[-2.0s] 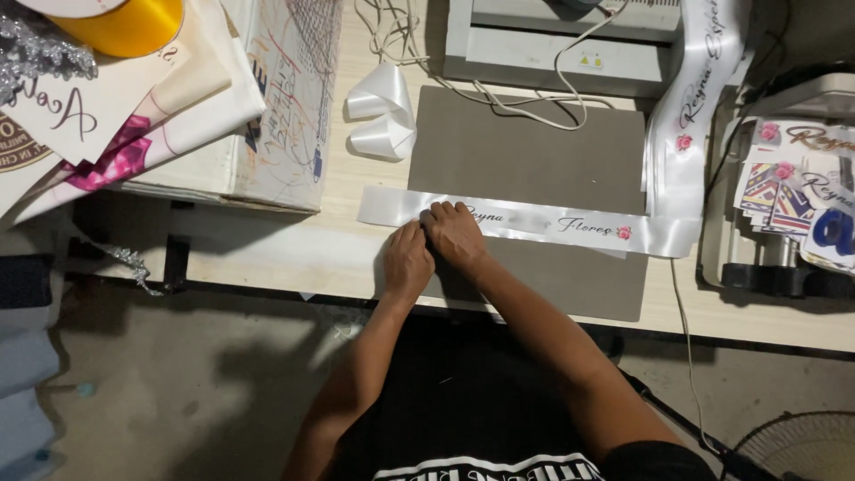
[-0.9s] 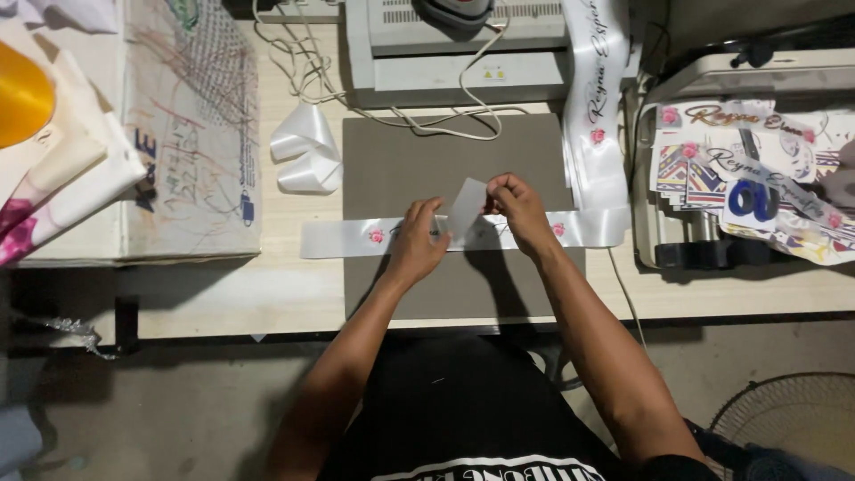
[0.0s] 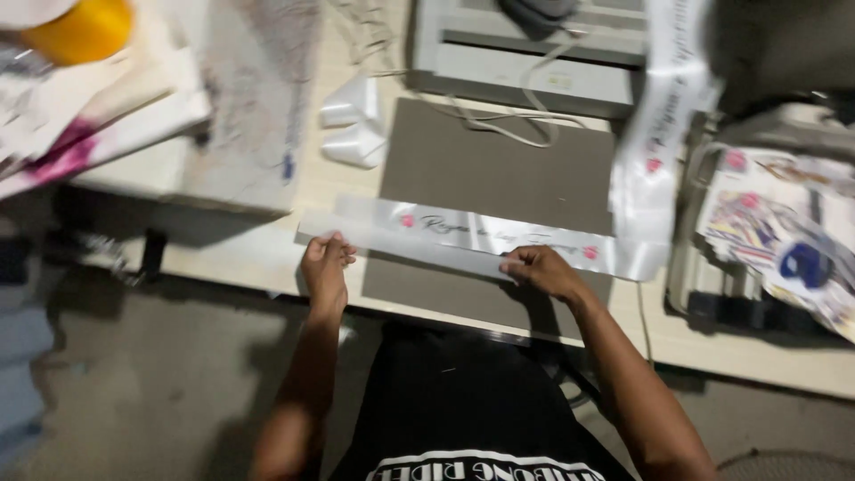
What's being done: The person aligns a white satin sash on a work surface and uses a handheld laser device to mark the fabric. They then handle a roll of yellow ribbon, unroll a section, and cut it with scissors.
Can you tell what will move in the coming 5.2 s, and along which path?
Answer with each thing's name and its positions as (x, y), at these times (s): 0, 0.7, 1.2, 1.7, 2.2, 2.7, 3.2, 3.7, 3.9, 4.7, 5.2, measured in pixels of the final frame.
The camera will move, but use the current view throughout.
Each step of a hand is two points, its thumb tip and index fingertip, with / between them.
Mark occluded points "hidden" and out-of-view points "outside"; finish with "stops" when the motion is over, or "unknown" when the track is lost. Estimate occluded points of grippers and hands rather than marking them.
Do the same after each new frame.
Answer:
white satin sash printed Reyna de las Flores: (497, 235) (497, 235) (510, 240) (512, 241) (559, 272) (626, 189) (663, 143) (672, 110) (676, 104) (678, 90) (678, 90)
translucent transfer film strip: (407, 246) (303, 251) (268, 249) stops
left hand: (337, 236)/(339, 240) (252, 237)/(233, 227) (381, 216)/(375, 205) (400, 219)/(399, 232) (483, 230)/(529, 258) (607, 87)/(618, 79) outside outside (668, 24)/outside (382, 219)/(379, 216) (361, 157)/(352, 140)
right hand: (503, 269)/(506, 274) (376, 262)/(383, 248) (429, 293)/(428, 293) (429, 294)/(420, 302) (534, 293)/(517, 284) (659, 397)/(647, 394) (655, 308)/(645, 304) (646, 246)/(650, 240) (649, 244)/(682, 220) (467, 256)/(468, 238) (434, 240)/(431, 219)

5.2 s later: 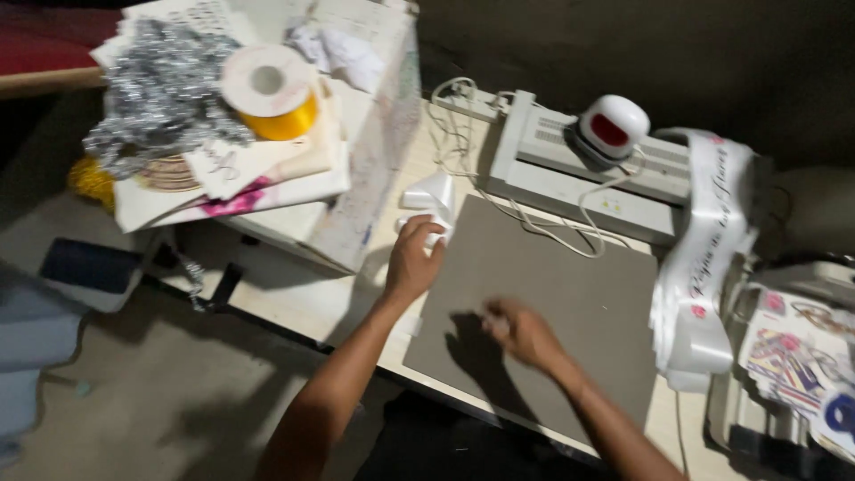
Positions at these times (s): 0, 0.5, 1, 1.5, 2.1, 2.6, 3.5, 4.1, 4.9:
roll of yellow ribbon: (271, 92) (294, 102) (378, 152) (519, 296) (570, 341) (572, 351) (558, 351) (536, 330) (528, 308)
small piece of beige tape: hidden hidden (353, 118) (353, 118) (606, 346) (609, 368) (591, 360) (560, 348) (555, 330)
left hand: (440, 241)/(437, 227) (325, 199)/(303, 169) (347, 229)/(317, 189) (522, 343)/(499, 240) (559, 384)/(578, 322) (552, 388)/(588, 345) (552, 391)/(568, 328) (529, 369)/(539, 312) (522, 347)/(533, 290)
right hand: (489, 327)/(487, 307) (297, 146)/(293, 66) (404, 168)/(400, 128) (539, 347)/(547, 261) (600, 380)/(612, 341) (602, 391)/(607, 373) (586, 364)/(602, 361) (587, 369)/(606, 356) (567, 341)/(576, 340)

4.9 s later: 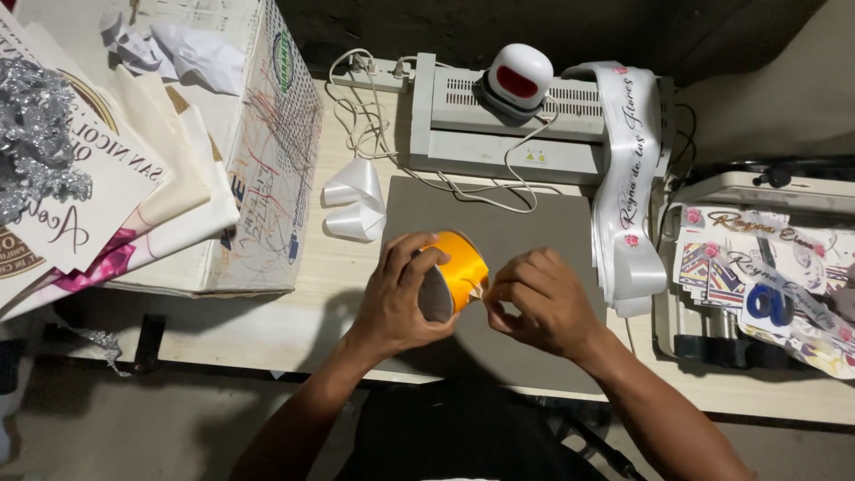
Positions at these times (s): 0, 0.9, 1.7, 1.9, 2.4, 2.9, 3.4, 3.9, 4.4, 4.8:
roll of yellow ribbon: (450, 274) (427, 260) (393, 299) (371, 310) (337, 336) (335, 342) (373, 307) (482, 324) (475, 300) (439, 290)
small piece of beige tape: (478, 290) hidden (446, 283) (404, 284) (292, 232) (251, 228) hidden hidden hidden hidden
left hand: (455, 313)/(445, 257) (441, 295)/(408, 236) (411, 324)/(370, 272) (391, 335)/(343, 285) (361, 355)/(309, 318) (358, 356)/(308, 323) (396, 333)/(347, 296) (455, 364)/(443, 291) (469, 330)/(467, 280) (453, 307)/(447, 266)
right hand: (492, 298)/(496, 295) (499, 295)/(516, 296) (455, 288)/(443, 266) (412, 287)/(399, 279) (289, 238)/(301, 233) (254, 253)/(253, 236) (391, 334)/(403, 262) (502, 359)/(494, 297) (513, 296)/(513, 269) (564, 272)/(580, 244)

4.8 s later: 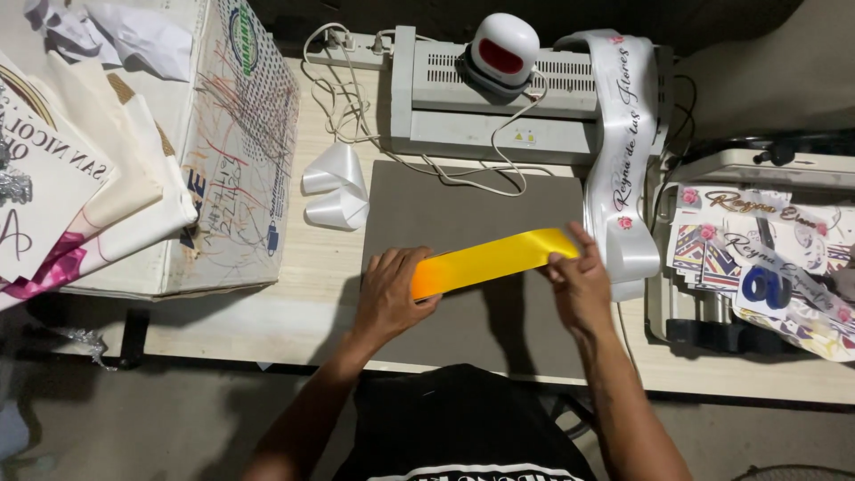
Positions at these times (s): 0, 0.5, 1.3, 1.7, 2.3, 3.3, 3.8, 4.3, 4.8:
roll of yellow ribbon: (422, 278) (425, 282) (456, 328) (448, 339) (469, 332) stops
blue-handled scissors: (765, 275) (765, 275) (765, 275) (765, 275) (765, 275) (754, 306) (560, 272) (566, 263) (566, 263)
left hand: (436, 295)/(428, 253) (437, 299)/(430, 261) (474, 340)/(451, 303) (491, 266)/(492, 242) (499, 256)/(512, 237) (490, 249)/(498, 220) (495, 257)/(506, 226) (505, 262)/(518, 230) (507, 259)/(509, 250)
right hand: (552, 256)/(570, 226) (591, 231)/(610, 208) (558, 198)/(571, 178) (554, 189)/(565, 168) (741, 265)/(750, 262) (790, 354)/(802, 323) (563, 296)/(578, 279) (512, 274)/(515, 250) (514, 268)/(506, 261)

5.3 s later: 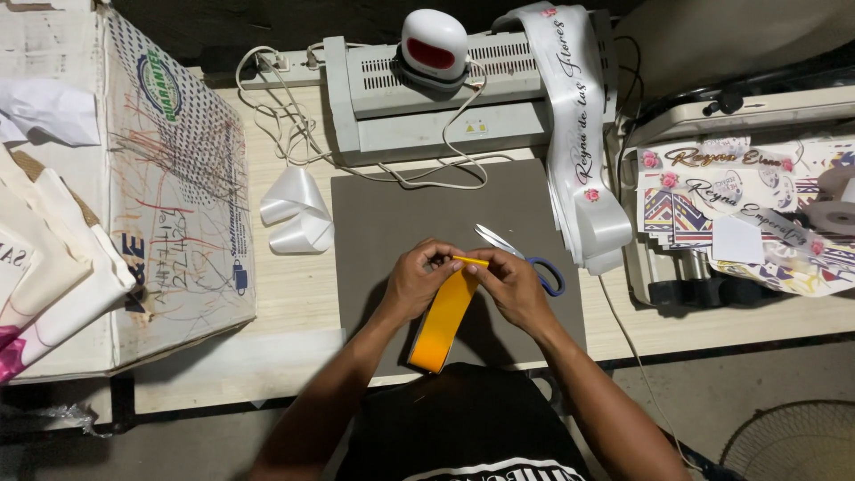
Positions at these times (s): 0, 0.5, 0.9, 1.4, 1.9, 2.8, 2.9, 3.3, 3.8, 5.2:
roll of yellow ribbon: (432, 346) (431, 347) (432, 346) (432, 347) (432, 348) (431, 336) (430, 338) (428, 332) (424, 336) (418, 335)
blue-handled scissors: (522, 257) (522, 257) (522, 257) (522, 257) (522, 257) (519, 258) (518, 261) (508, 284) (493, 291) (478, 290)
left hand: (460, 263)/(461, 256) (459, 260)/(459, 257) (459, 258)/(460, 259) (460, 254)/(457, 258) (461, 258)/(457, 260) (455, 262)/(459, 265) (451, 261)/(457, 264) (428, 253)/(435, 253) (414, 257)/(422, 251) (430, 270)/(436, 273)
right hand: (474, 268)/(468, 258) (473, 265)/(466, 263) (473, 264)/(467, 262) (471, 265)/(467, 264) (472, 267)/(475, 271) (531, 282)/(539, 270) (526, 287)/(532, 268) (546, 302)/(511, 313) (540, 300)/(511, 322) (533, 289)/(498, 322)

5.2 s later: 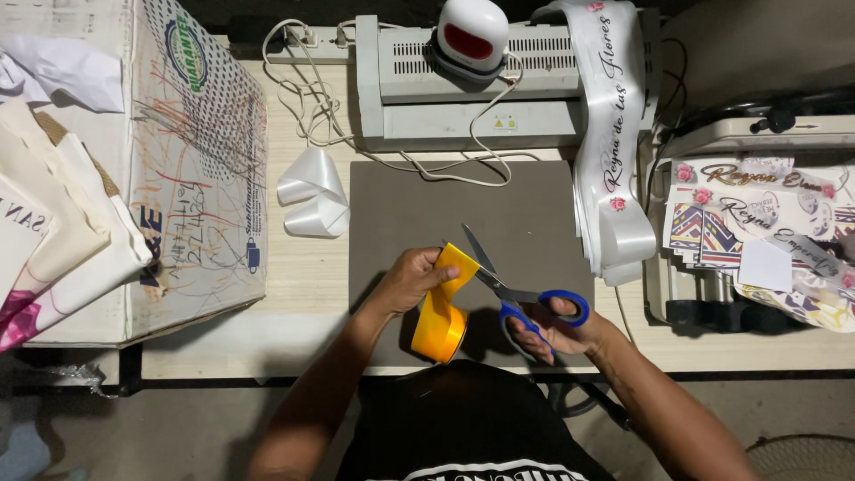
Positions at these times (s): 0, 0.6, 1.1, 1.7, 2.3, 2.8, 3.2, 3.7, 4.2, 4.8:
blue-handled scissors: (505, 294) (507, 302) (500, 297) (498, 297) (499, 298) (524, 268) (524, 273) stops
short piece of yellow ribbon: hidden hidden hidden hidden hidden (463, 268) (471, 275) (573, 292) (621, 310) (621, 310)
left hand: (456, 269)/(460, 272) (459, 274)/(460, 278) (465, 283)/(466, 284) (469, 288)/(469, 288) (472, 289)/(473, 289) (455, 265)/(462, 264) (459, 260)/(466, 260) (453, 255)/(459, 259) (447, 260)/(452, 256) (455, 271)/(460, 270)
right hand: (562, 299)/(521, 328) (557, 315)/(531, 335) (549, 308)/(512, 332) (549, 307)/(514, 330) (550, 313)/(513, 332) (529, 305)/(540, 286) (493, 289)/(500, 267) (582, 289)/(579, 283) (537, 301)/(547, 285) (448, 307)/(451, 308)

